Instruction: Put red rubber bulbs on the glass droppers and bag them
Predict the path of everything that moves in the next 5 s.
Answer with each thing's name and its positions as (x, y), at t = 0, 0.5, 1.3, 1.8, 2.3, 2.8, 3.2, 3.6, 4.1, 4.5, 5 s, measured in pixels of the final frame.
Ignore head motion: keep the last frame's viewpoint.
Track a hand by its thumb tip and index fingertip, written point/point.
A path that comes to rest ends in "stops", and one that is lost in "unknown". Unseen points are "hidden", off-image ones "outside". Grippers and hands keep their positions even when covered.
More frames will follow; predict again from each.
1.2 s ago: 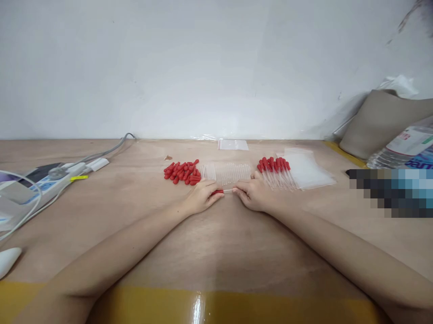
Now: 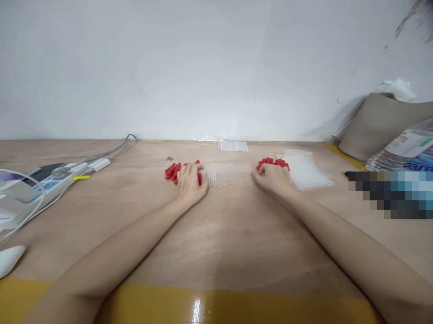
red rubber bulb: (197, 162) (197, 160) (213, 177) (217, 180) (218, 185) (218, 191) (218, 193) (233, 167) hidden hidden hidden
clear glass dropper tube: hidden (248, 174) (240, 171) (231, 182) (230, 186) (230, 189) (229, 192) (244, 176) hidden hidden hidden
left hand: (206, 178)/(203, 170) (198, 162)/(196, 161) (219, 181)/(214, 176) (219, 182)/(213, 181) (222, 187)/(224, 186) (225, 194)/(225, 192) (225, 195)/(225, 194) (221, 190)/(221, 175) (220, 192)/(222, 187) (195, 162)/(193, 164) (191, 162)/(186, 159)
right hand: (255, 171)/(261, 179) (249, 174)/(255, 184) (244, 176)/(242, 174) (237, 184)/(236, 184) (236, 188)/(233, 189) (236, 188)/(234, 190) (232, 190)/(235, 199) (245, 178)/(247, 183) (262, 169)/(268, 176) (246, 174)/(252, 181) (248, 174)/(252, 183)

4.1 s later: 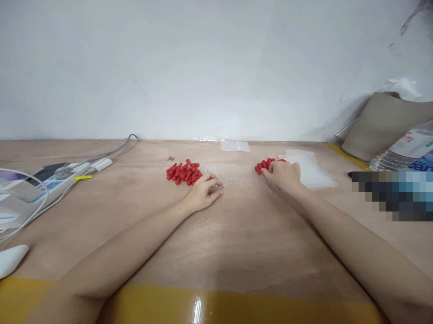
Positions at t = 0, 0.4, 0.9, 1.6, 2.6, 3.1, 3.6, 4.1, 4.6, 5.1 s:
red rubber bulb: hidden hidden hidden (208, 168) (215, 183) (218, 189) (217, 191) (262, 157) (264, 161) hidden
clear glass dropper tube: hidden hidden (247, 172) (246, 167) (230, 184) (231, 188) (229, 190) (268, 166) hidden hidden
left hand: (222, 192)/(224, 187) (197, 162)/(194, 164) (192, 162)/(187, 159) (211, 166)/(207, 164) (219, 185)/(221, 184) (222, 191)/(223, 192) (223, 193)/(224, 192) (214, 186)/(215, 175) (214, 186)/(214, 178) (202, 177)/(199, 174)
right hand: (264, 169)/(270, 177) (248, 175)/(253, 181) (250, 175)/(253, 183) (249, 172)/(250, 171) (238, 187)/(235, 187) (239, 187)/(233, 187) (234, 189)/(234, 193) (267, 166)/(270, 174) (263, 169)/(269, 178) (253, 173)/(258, 182)

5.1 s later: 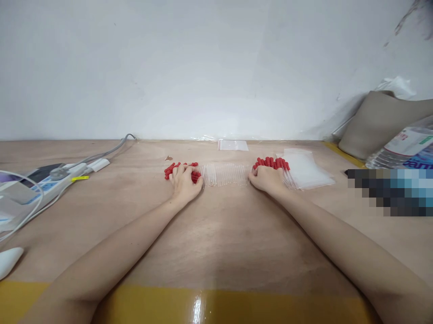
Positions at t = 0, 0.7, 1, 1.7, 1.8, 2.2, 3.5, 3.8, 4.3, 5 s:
red rubber bulb: hidden (195, 164) (199, 167) (220, 188) (218, 182) (217, 180) (218, 187) (270, 148) (278, 160) hidden
clear glass dropper tube: hidden (245, 167) (246, 165) (238, 170) (235, 174) (231, 180) (231, 189) (275, 157) hidden hidden
left hand: (200, 176)/(198, 173) (200, 171)/(199, 173) (199, 169)/(200, 169) (223, 189)/(224, 183) (219, 183)/(222, 182) (218, 182)/(222, 181) (223, 191)/(226, 180) (218, 190)/(222, 177) (219, 190)/(221, 180) (189, 162)/(186, 162)
right hand: (251, 172)/(257, 181) (250, 172)/(252, 177) (251, 171)/(252, 173) (246, 176)/(241, 175) (242, 178)/(240, 179) (238, 182)/(237, 184) (235, 189)/(237, 194) (272, 159)/(275, 168) (266, 171)/(271, 177) (245, 175)/(250, 183)

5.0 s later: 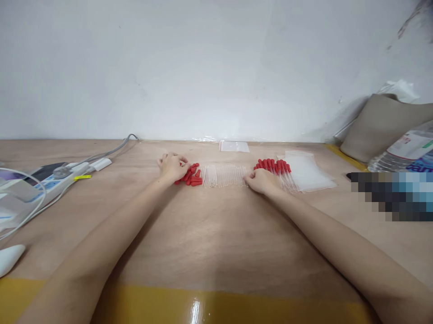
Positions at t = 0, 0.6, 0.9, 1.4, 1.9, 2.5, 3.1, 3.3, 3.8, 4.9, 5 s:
red rubber bulb: hidden (197, 157) (189, 148) (209, 181) (214, 180) (217, 191) (214, 189) (215, 190) (250, 157) hidden hidden
clear glass dropper tube: hidden (243, 170) (244, 168) (237, 171) (228, 182) (229, 188) (227, 189) (227, 190) (256, 166) hidden hidden
left hand: (190, 163)/(188, 163) (198, 165)/(198, 163) (193, 150)/(193, 148) (214, 183)/(211, 181) (215, 182)/(218, 181) (219, 191)/(221, 192) (220, 192)/(221, 191) (220, 193)/(220, 192) (215, 187)/(216, 176) (214, 163)/(217, 159) (217, 161)/(221, 160)
right hand: (246, 177)/(251, 185) (247, 176)/(248, 181) (248, 174)/(249, 177) (242, 177)/(238, 176) (236, 186)/(234, 185) (237, 186)/(233, 189) (232, 189)/(234, 195) (231, 189)/(235, 197) (255, 167)/(259, 176) (243, 175)/(249, 180) (243, 175)/(248, 178)

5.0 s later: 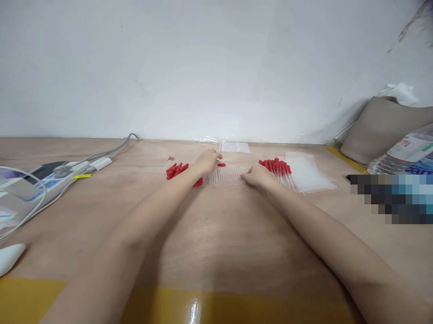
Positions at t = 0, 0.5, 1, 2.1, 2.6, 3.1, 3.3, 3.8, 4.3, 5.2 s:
red rubber bulb: (221, 165) (223, 155) (208, 180) (215, 190) (217, 193) (217, 197) (218, 197) (222, 186) (277, 161) hidden
clear glass dropper tube: hidden (241, 173) (242, 176) (231, 187) (231, 192) (229, 195) (228, 196) (235, 188) hidden hidden
left hand: (218, 161)/(222, 160) (221, 158)/(224, 158) (211, 181)/(213, 175) (220, 192)/(221, 191) (223, 196)/(224, 196) (223, 198)/(224, 197) (223, 198)/(224, 198) (217, 192)/(221, 182) (218, 193)/(213, 195) (196, 169)/(192, 168)
right hand: (243, 176)/(248, 179) (246, 171)/(248, 173) (248, 173)/(244, 172) (239, 190)/(237, 190) (237, 193)/(235, 195) (235, 195)/(235, 198) (233, 195)/(234, 202) (239, 189)/(238, 193) (274, 170)/(276, 172) (246, 172)/(249, 171)

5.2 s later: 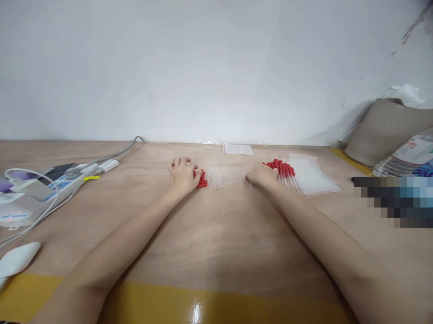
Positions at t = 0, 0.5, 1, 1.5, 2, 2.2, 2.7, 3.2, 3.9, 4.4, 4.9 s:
red rubber bulb: hidden (205, 165) (224, 195) (225, 194) (224, 197) (223, 198) (226, 192) (255, 170) hidden hidden hidden
clear glass dropper tube: hidden (247, 167) (238, 191) (238, 195) (235, 197) (234, 198) (237, 195) hidden hidden hidden hidden
clear glass dropper tube: hidden hidden hidden hidden hidden hidden hidden hidden hidden (243, 167) (243, 180)
left hand: (200, 170)/(197, 170) (204, 169)/(203, 169) (228, 196)/(228, 197) (228, 196)/(230, 196) (229, 200)/(230, 199) (230, 201)/(230, 200) (226, 197)/(229, 188) (221, 196)/(222, 193) (206, 187)/(202, 182) (202, 184)/(200, 187) (203, 189)/(206, 187)
right hand: (249, 173)/(252, 173) (250, 171)/(249, 170) (245, 197)/(241, 196) (242, 197)/(237, 197) (241, 197)/(235, 197) (238, 197)/(234, 199) (239, 196)/(236, 197) (258, 175)/(261, 179) (242, 178)/(246, 177) (245, 175)/(246, 179) (248, 186)/(247, 184)

